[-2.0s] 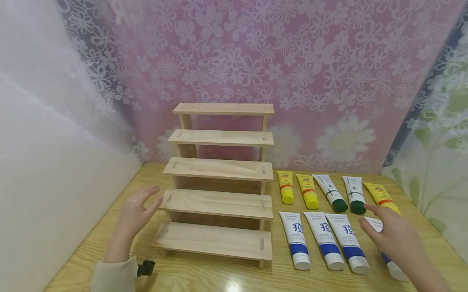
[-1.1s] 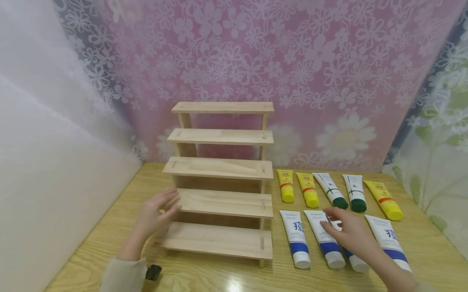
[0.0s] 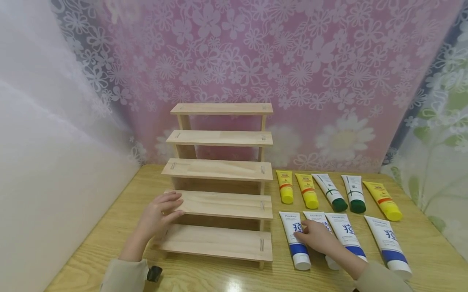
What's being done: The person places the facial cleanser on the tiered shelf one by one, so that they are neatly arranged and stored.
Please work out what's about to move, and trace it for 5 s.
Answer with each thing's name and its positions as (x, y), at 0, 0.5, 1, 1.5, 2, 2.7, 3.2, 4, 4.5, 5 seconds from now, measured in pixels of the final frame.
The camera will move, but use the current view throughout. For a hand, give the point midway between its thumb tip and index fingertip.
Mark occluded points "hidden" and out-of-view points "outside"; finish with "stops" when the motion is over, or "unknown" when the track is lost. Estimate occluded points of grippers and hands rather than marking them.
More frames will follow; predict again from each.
white and blue facial cleanser tube: (295, 239) (294, 239) (293, 239) (296, 237) (299, 225) (303, 197) (300, 184) (292, 162) (285, 144) (271, 125)
right hand: (301, 228) (298, 227) (298, 227) (302, 224) (305, 214) (312, 187) (308, 176) (302, 155) (293, 138) (281, 119)

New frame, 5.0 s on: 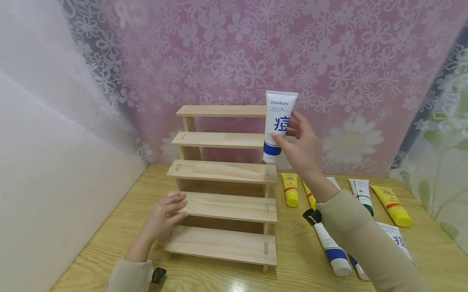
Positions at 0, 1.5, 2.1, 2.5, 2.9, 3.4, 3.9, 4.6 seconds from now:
white and blue facial cleanser tube: (276, 127) (255, 94) (252, 86) (250, 86) stops
right hand: (286, 121) (262, 90) (260, 82) (258, 81) (256, 80) (257, 80) (257, 83) (254, 92)

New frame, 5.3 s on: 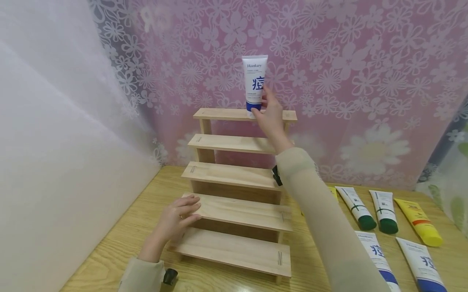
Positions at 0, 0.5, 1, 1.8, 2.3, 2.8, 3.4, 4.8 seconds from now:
right hand: (262, 96) (257, 97) (256, 98) (257, 100) (259, 102) (267, 108) (282, 132) (325, 196)

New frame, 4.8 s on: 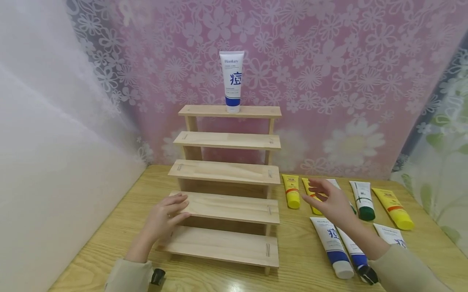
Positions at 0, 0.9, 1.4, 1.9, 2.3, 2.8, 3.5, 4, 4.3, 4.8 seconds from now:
white and blue facial cleanser tube: (332, 246) (332, 246) (332, 246) (332, 246) (332, 246) (331, 246) (328, 245) (328, 246) (327, 246) (331, 233)
right hand: (309, 188) (325, 215) (336, 230) (334, 236) (334, 237) (333, 238) (331, 236) (329, 237) (329, 237) (335, 225)

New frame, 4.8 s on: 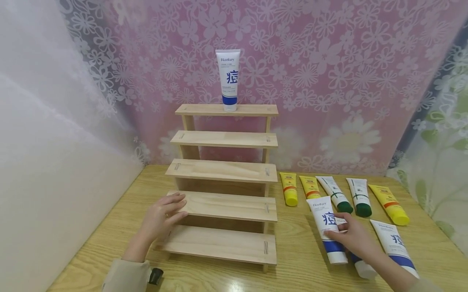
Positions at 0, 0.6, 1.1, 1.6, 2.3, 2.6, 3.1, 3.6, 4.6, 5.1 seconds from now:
white and blue facial cleanser tube: (328, 230) (325, 208) (316, 196) (308, 191) (290, 170) (278, 159) (254, 144) (237, 131) (219, 116) (219, 115)
right hand: (332, 222) (330, 200) (324, 188) (315, 183) (297, 166) (285, 156) (262, 142) (244, 130) (226, 115) (226, 114)

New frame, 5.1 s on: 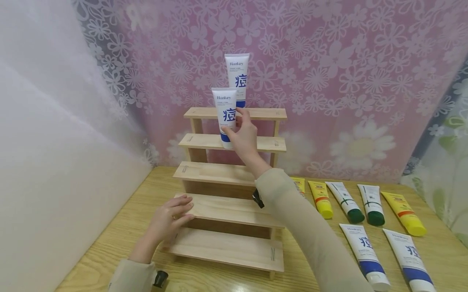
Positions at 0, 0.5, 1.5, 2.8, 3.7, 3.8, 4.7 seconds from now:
white and blue facial cleanser tube: (227, 118) (225, 117) (223, 116) (212, 116) stops
right hand: (234, 117) (232, 117) (233, 128) (222, 126) (242, 139) (247, 141) (304, 184)

